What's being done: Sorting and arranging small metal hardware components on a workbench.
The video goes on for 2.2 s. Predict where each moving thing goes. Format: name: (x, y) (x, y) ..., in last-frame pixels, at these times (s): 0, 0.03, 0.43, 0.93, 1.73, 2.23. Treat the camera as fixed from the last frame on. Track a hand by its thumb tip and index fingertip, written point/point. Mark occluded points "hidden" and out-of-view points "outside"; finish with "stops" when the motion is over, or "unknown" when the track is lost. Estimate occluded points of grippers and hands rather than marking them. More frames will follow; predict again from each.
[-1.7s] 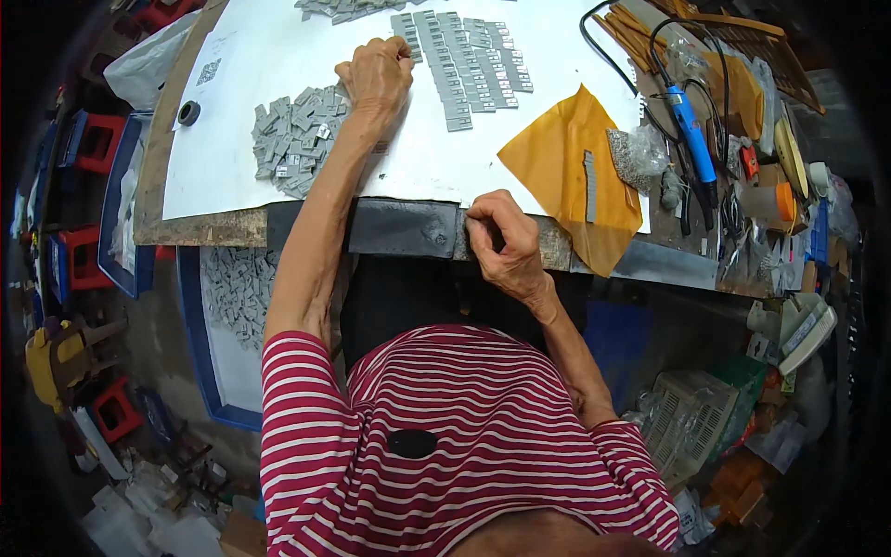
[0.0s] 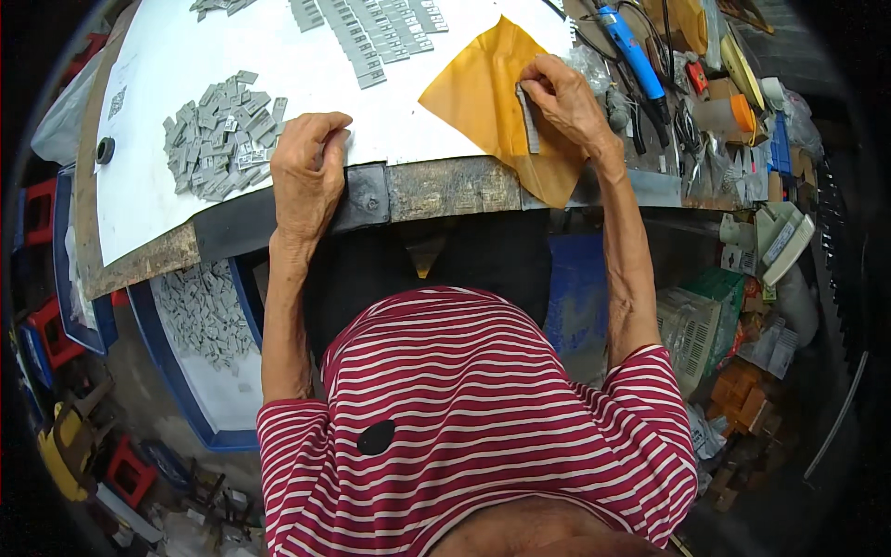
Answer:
small flat gray metal piece: hidden hidden hidden (523, 89) (538, 61) (545, 61)
left hand: (336, 136)/(342, 123) (335, 136)/(342, 123) (337, 137)/(343, 124) (338, 137)/(345, 125) (304, 128)/(306, 115) (283, 112)/(277, 100)

